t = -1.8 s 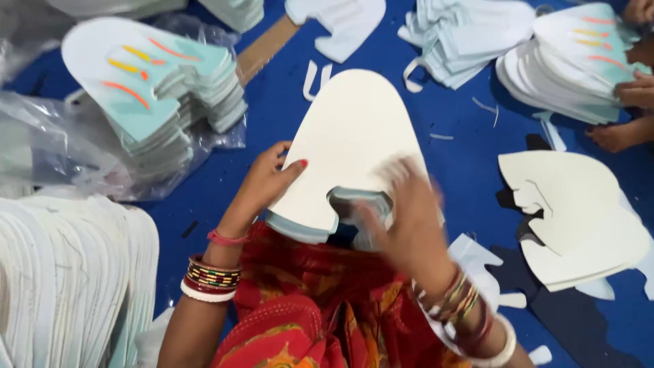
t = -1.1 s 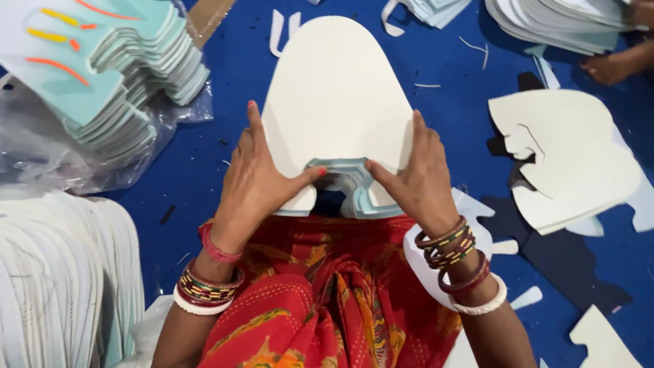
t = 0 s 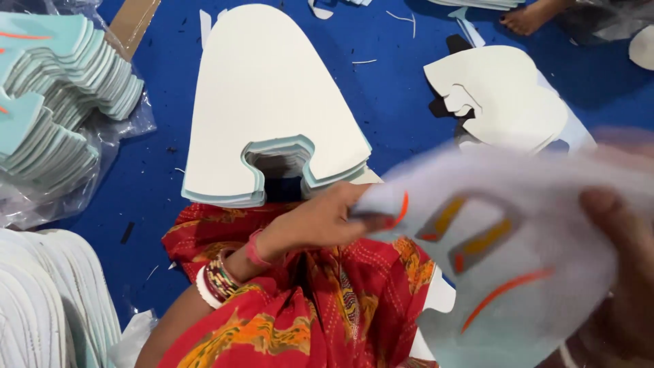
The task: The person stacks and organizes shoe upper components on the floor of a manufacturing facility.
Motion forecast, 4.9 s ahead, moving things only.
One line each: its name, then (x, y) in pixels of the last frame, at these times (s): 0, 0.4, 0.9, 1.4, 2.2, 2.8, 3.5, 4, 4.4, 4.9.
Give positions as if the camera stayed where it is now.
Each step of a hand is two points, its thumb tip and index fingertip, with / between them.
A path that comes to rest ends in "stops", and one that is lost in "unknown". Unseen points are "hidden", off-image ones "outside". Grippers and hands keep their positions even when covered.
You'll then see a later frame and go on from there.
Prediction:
white and teal printed shoe upper: (501, 230) (434, 118) (389, 199) (382, 210) (289, 75) (289, 82) stops
left hand: (384, 238)/(398, 191) (342, 199)/(349, 169) (311, 171)/(320, 163) (281, 168)/(282, 146) (242, 124)/(216, 81) (244, 128)/(217, 86) (245, 129)/(219, 88) (240, 131)/(209, 88) (253, 160)/(201, 75) (252, 165)/(226, 87)
right hand: (565, 200)/(577, 152) (463, 205)/(466, 184) (459, 178)/(476, 174) (455, 160)/(463, 144) (359, 105)/(366, 83) (354, 108)/(363, 86) (351, 116)/(366, 90) (345, 125)/(346, 81) (345, 122)/(347, 84) (346, 123)/(347, 87)

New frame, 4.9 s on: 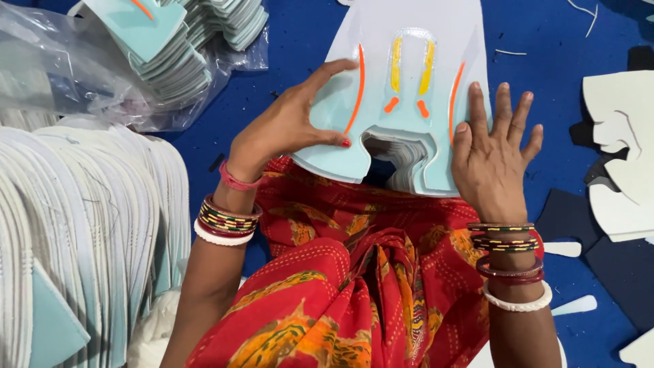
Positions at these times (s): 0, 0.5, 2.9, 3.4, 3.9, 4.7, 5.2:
white and teal printed shoe upper: (411, 70) (415, 68) (399, 92) stops
left hand: (350, 151)/(350, 61) (381, 92)/(390, 54) unknown
right hand: (462, 129)/(475, 88) (417, 90)/(430, 43) outside outside (450, 49)/(456, 44) outside outside

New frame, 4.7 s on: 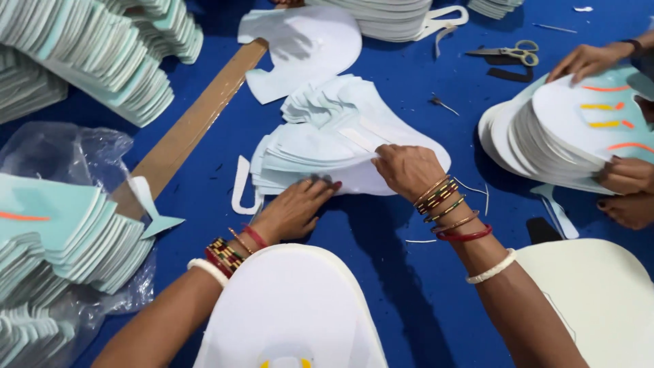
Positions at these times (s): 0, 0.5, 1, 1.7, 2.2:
fanned stack of pale blue shoe uppers: (342, 153) (348, 156) (339, 177) stops
small bunch of pale blue shoe uppers: (368, 135) (517, 37) (501, 201) outside outside
left hand: (317, 219)/(340, 183) (308, 224)/(334, 188) (332, 246)/(347, 209) outside outside
right hand: (376, 160)/(386, 157) outside unknown

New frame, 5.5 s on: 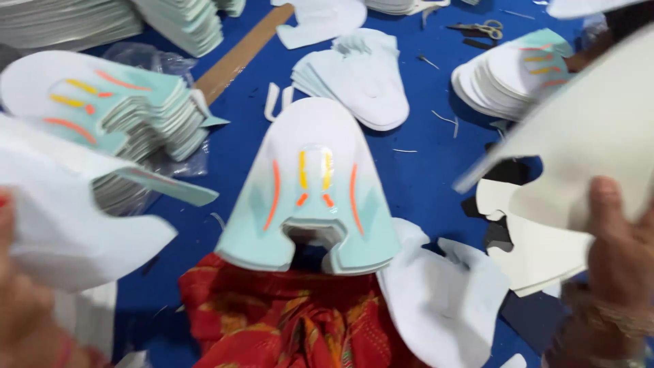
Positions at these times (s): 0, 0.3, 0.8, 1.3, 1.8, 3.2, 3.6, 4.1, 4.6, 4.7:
cream shoe lining piece: (577, 138) (364, 124) (315, 164) (301, 201) (301, 201) hidden hidden hidden hidden hidden
white and teal printed shoe upper: (66, 199) outside outside (214, 152) (393, 171) (327, 167) (327, 165) (329, 160) (328, 170) (328, 170)
left hand: (48, 205)/(32, 188) outside outside (285, 241)/(255, 145) (301, 206)/(293, 145) (278, 195)/(270, 171) (278, 194)/(266, 169) (282, 198)/(246, 155) (327, 183)/(301, 136) (331, 185)/(294, 137)
right hand: (589, 182)/(612, 160) (451, 197)/(465, 165) (392, 211)/(401, 189) (386, 246)/(373, 183) (419, 207)/(419, 177) (382, 192)/(391, 169) (378, 193)/(391, 168) (381, 197)/(414, 154) (337, 181)/(359, 144) (355, 175)/(381, 144)

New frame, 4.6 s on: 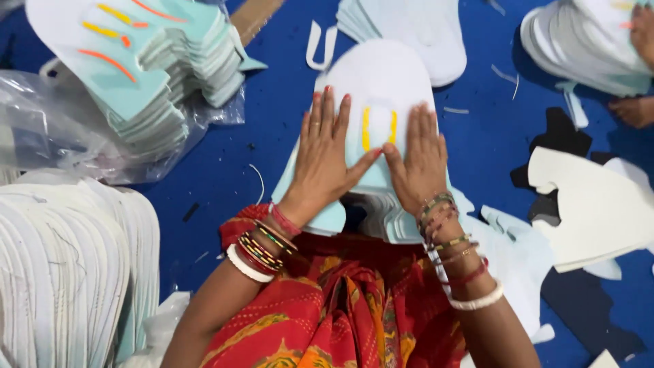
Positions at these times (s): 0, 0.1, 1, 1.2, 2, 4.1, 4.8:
cream shoe lining piece: (593, 204) (593, 204) (593, 204) (593, 204) (593, 216) (372, 122) (372, 122)
white and teal printed shoe upper: (506, 266) (506, 266) (506, 266) (506, 266) (506, 266) (506, 266) (462, 251)
left hand: (373, 149)/(351, 94) (377, 151)/(342, 95) (382, 184)/(330, 107) (373, 196)/(333, 109) (355, 188)/(315, 104) (426, 304)/(439, 297) (420, 299)/(426, 295)
right hand: (383, 148)/(410, 110) (403, 143)/(433, 112) (378, 86)/(401, 47) (344, 144)/(352, 102) (560, 238)/(578, 249) unknown

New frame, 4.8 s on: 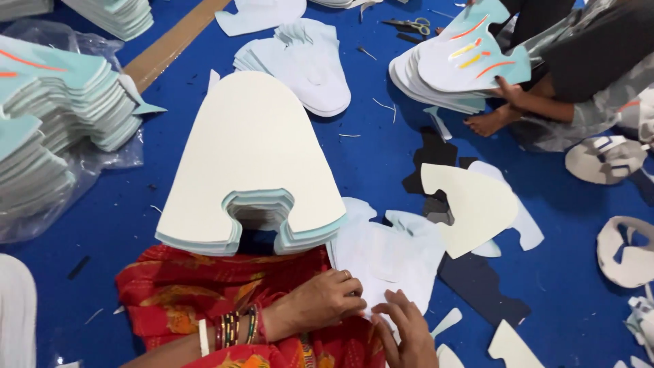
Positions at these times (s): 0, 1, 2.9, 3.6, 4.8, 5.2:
white and teal printed shoe upper: (386, 258) (380, 254) (394, 187) (246, 145) (253, 152) (253, 151)
left hand: (356, 312)/(361, 307) (358, 319)/(367, 307) (295, 209)/(295, 179) (206, 175)/(175, 124) (221, 186)/(183, 128) (220, 212)/(192, 138)
right hand: (375, 320)/(377, 309) (388, 287)/(392, 288) unknown

